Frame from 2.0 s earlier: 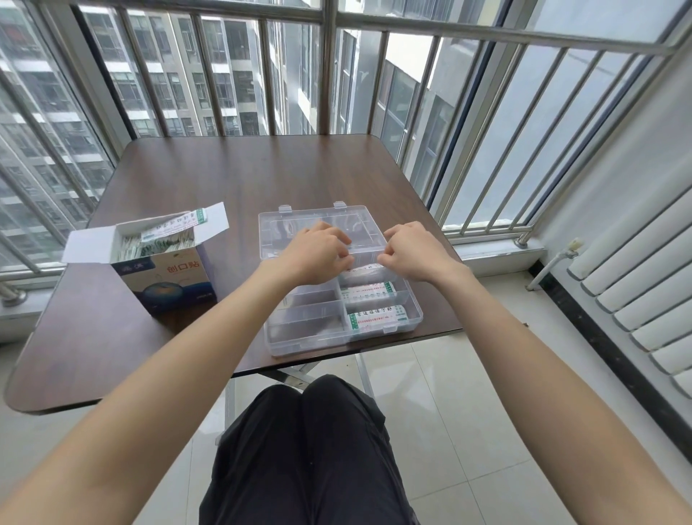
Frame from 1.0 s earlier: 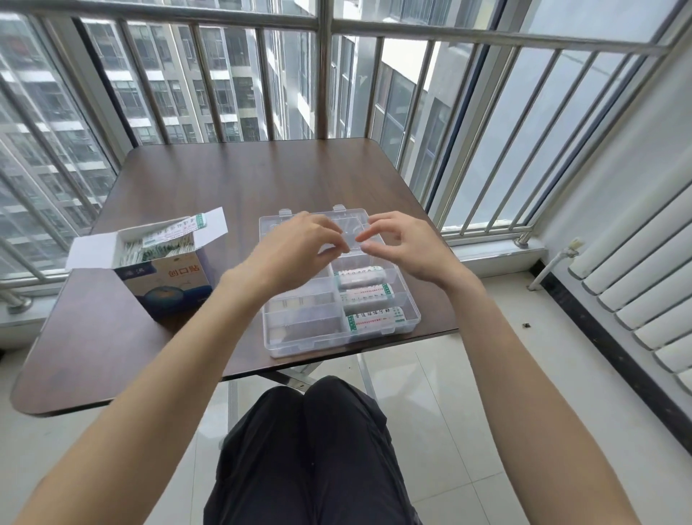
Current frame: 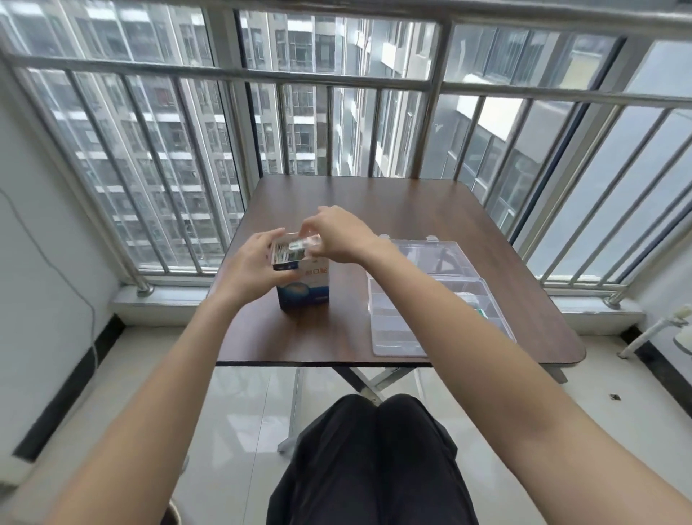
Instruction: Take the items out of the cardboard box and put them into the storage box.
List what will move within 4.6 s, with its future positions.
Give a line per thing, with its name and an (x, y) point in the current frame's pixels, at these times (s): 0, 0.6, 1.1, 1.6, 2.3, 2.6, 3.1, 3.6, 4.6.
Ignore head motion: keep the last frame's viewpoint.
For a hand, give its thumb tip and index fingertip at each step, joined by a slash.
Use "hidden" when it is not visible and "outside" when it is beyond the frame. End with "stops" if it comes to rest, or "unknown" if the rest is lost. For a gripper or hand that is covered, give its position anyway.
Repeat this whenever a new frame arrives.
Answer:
white and green wrapped bandage: (296, 247) (317, 260) (307, 258) (297, 239) (298, 217) (361, 179) hidden hidden hidden
bunch of wrapped bandages: hidden hidden hidden hidden (318, 236) (372, 196) (449, 248) (421, 248) (434, 251)
left hand: (301, 276)/(283, 231) (319, 288)/(296, 241) (322, 267)/(303, 233) (291, 241)/(290, 240) (292, 220)/(293, 225) (354, 185)/(367, 194) (439, 245)/(449, 249) (407, 254)/(418, 254) (428, 263)/(430, 258)
right hand: (303, 247)/(301, 236) (313, 258)/(316, 259) (315, 247)/(319, 244) (321, 271)/(311, 270) (328, 227)/(320, 212) (383, 185)/(386, 166) (470, 251)/(467, 252) (474, 269)/(477, 266) (467, 254)/(464, 258)

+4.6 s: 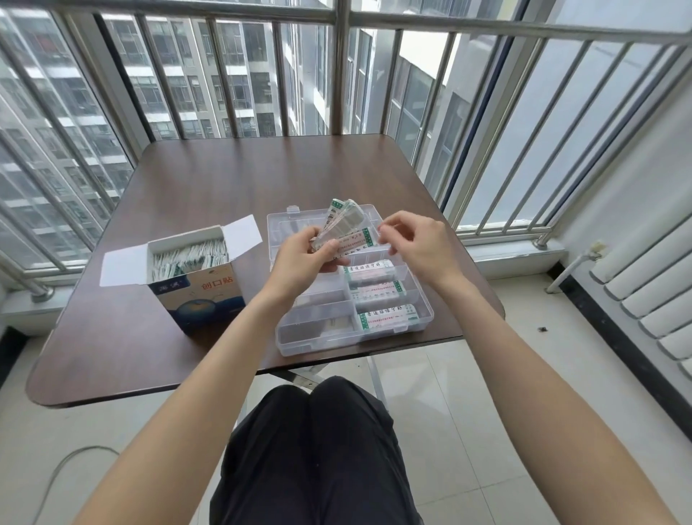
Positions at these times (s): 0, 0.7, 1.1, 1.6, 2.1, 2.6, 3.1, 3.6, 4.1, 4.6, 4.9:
bunch of wrapped bandages: (342, 226) (347, 217) (365, 227) (368, 229) (347, 222) (340, 225) (360, 233) (335, 205) (356, 229) (376, 262) (368, 269)
left hand: (336, 240)/(339, 235) (337, 229)/(340, 223) (360, 238)/(363, 235) (359, 232)/(362, 231) (341, 234)/(341, 225) (330, 234)/(336, 224) (349, 236)/(355, 234) (321, 211)/(324, 212) (337, 226)/(337, 226) (375, 253)/(365, 255) (366, 249)/(353, 250)
right hand: (379, 226)/(378, 231) (377, 248)/(383, 250) (372, 233)/(377, 222) (377, 233)/(387, 215) (388, 256)/(383, 241) (363, 256)/(364, 258) (369, 217)/(375, 215) (408, 208)/(405, 223) (373, 252)/(373, 238) (386, 246)/(382, 248) (370, 261)/(370, 259)

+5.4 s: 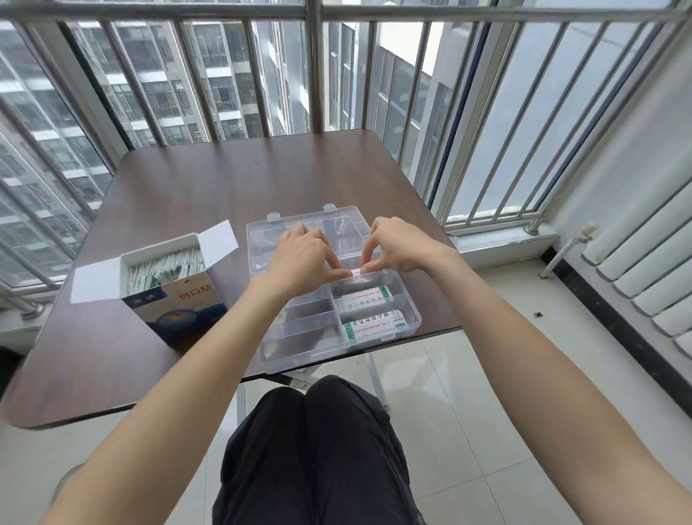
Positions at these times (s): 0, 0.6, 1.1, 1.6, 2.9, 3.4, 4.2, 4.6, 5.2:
bunch of wrapped bandages: hidden hidden hidden hidden hidden hidden (154, 242) (164, 236) (208, 208)
left hand: (355, 269)/(342, 264) (350, 273)/(334, 269) (350, 275)/(339, 270) (351, 274)/(340, 269) (170, 303)/(136, 249) (172, 301)/(135, 249) (171, 298)/(134, 245) (170, 293)/(133, 238) (201, 193)/(202, 192)
right hand: (356, 269)/(360, 266) (367, 261)/(380, 270) (361, 261)/(386, 266) (371, 260)/(386, 271) (161, 273)/(153, 275) (143, 258)/(163, 256) (122, 207)/(147, 213) (143, 202)/(162, 207) (195, 163)/(207, 171)

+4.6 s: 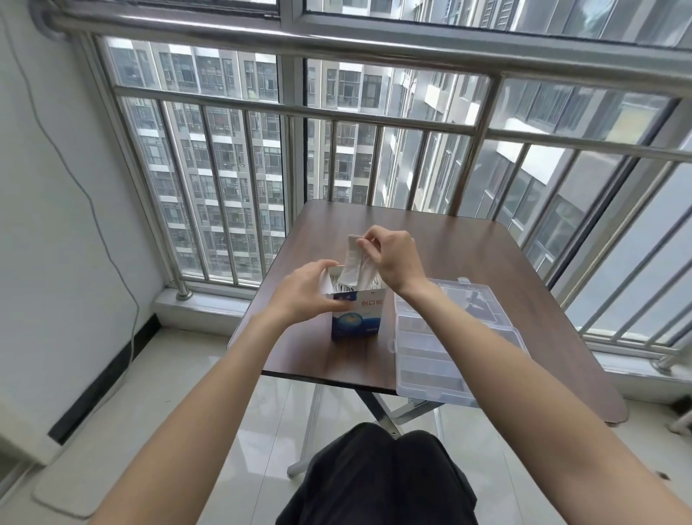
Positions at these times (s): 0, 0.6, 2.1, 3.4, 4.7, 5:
bunch of wrapped bandages: (360, 263) (415, 252) (376, 307) (383, 315) (430, 339) (419, 350)
left hand: (354, 303)/(336, 259) (417, 242)/(412, 240) (376, 309)/(373, 305) (388, 317)/(393, 313) (432, 335)/(420, 332) (416, 340)/(408, 340)
right hand: (359, 238)/(365, 244) (422, 222)/(421, 228) (440, 340)/(445, 329) (427, 326)/(427, 313) (434, 339)/(433, 324) (431, 345)/(427, 344)

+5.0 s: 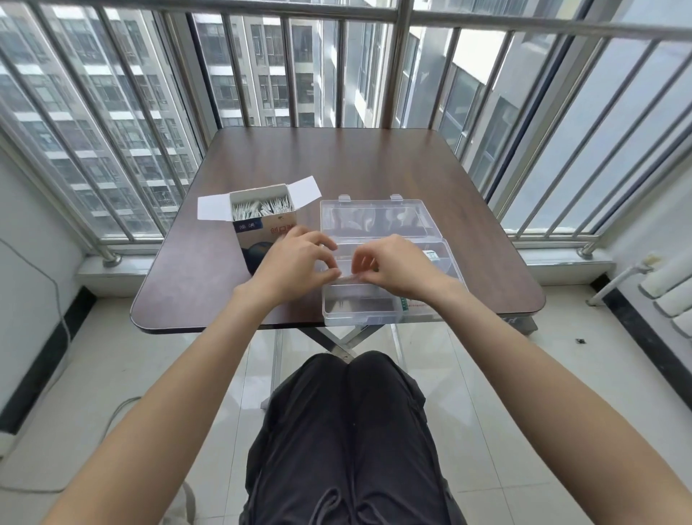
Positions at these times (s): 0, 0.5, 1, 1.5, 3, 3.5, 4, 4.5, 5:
bunch of wrapped bandages: hidden hidden hidden hidden (267, 191) (274, 186) (288, 170) (351, 212) (349, 240)
left hand: (342, 268)/(336, 270) (348, 274)/(341, 271) (350, 273)/(342, 269) (278, 226)/(267, 192) (256, 237)/(245, 195) (256, 237)/(245, 195) (266, 153)/(251, 134) (349, 208)/(350, 213) (347, 242)/(350, 245)
right hand: (357, 271)/(354, 270) (353, 273)/(353, 272) (361, 270)/(353, 269) (308, 203)/(302, 201) (256, 194)/(259, 191) (257, 156)/(277, 164) (279, 142)/(292, 153) (351, 195)/(352, 179) (354, 229)/(353, 214)

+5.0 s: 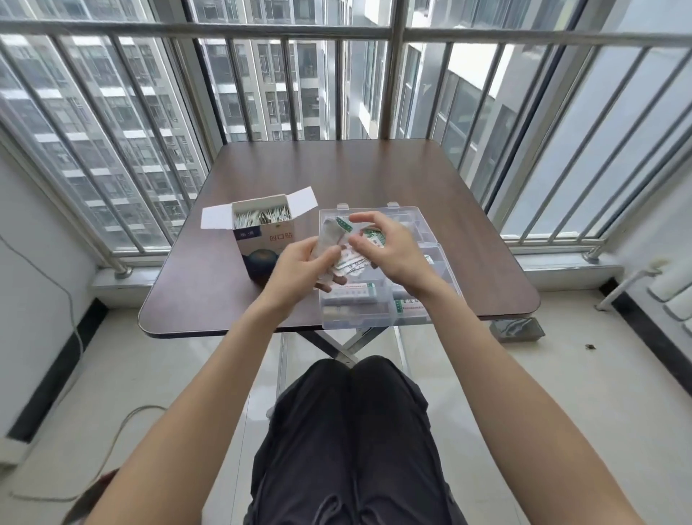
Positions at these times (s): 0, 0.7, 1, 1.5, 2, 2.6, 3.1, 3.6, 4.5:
bunch of wrapped bandages: (344, 246) (303, 254) (306, 256) (327, 247) (329, 248) (356, 262) (355, 283) stops
left hand: (342, 248)/(345, 250) (301, 257)/(307, 274) (309, 257)/(313, 256) (318, 245)/(328, 252) (323, 247)/(324, 234) (347, 258)/(350, 256) (353, 273)/(349, 269) (350, 279)/(340, 276) (350, 278)/(340, 275)
right hand: (349, 235)/(349, 221) (352, 275)/(344, 271) (346, 271)/(343, 275) (349, 244)/(352, 231) (365, 273)/(362, 264) (383, 252)/(371, 252) (359, 279)/(363, 275) (357, 278)/(365, 275) (363, 274)/(384, 277)

